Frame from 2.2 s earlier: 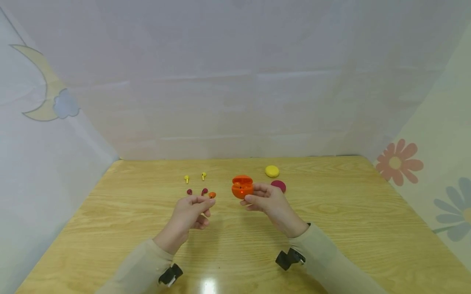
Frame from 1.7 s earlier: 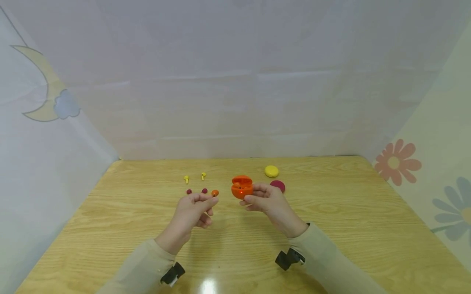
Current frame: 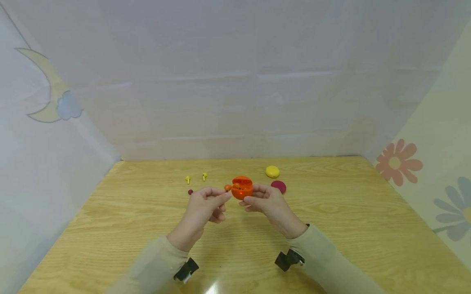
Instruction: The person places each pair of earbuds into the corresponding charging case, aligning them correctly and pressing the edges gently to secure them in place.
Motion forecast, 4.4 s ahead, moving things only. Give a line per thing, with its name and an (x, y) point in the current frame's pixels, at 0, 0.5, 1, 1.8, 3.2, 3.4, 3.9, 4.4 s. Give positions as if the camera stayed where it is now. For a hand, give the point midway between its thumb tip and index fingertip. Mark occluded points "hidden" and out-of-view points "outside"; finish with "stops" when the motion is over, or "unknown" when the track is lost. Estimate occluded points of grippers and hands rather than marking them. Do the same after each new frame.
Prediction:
orange earbud: (227, 189) (234, 186) hidden hidden hidden hidden hidden (247, 185)
left hand: (234, 196) (239, 195) (244, 191) (248, 188) (249, 184) (250, 187) (248, 192) (242, 184)

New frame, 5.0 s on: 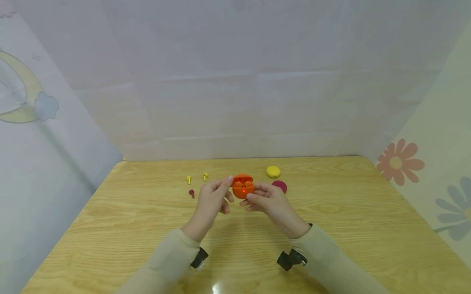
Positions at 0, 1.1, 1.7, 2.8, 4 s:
orange charging case: (244, 188) (242, 189) (242, 190) (244, 189) (258, 193)
left hand: (239, 182) (239, 184) (239, 185) (242, 187) (257, 197)
right hand: (250, 192) (249, 195) (249, 194) (251, 193) (268, 191)

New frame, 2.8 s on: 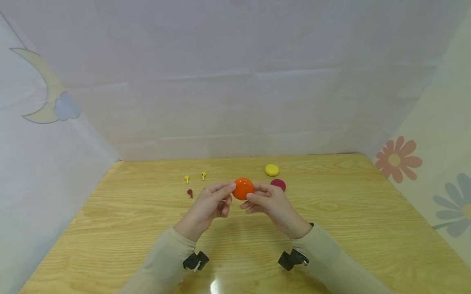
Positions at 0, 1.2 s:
orange charging case: (243, 189) (256, 192)
left hand: (241, 187) (256, 197)
right hand: (249, 193) (267, 191)

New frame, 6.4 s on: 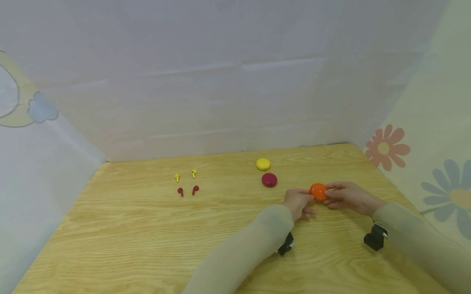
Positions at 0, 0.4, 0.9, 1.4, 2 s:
left hand: (320, 195) (320, 196) (321, 198) (319, 197) (304, 194)

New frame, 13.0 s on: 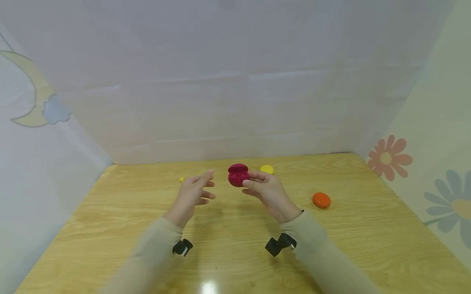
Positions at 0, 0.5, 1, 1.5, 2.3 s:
left hand: (217, 175) (203, 182) (195, 190) (190, 197) (189, 201)

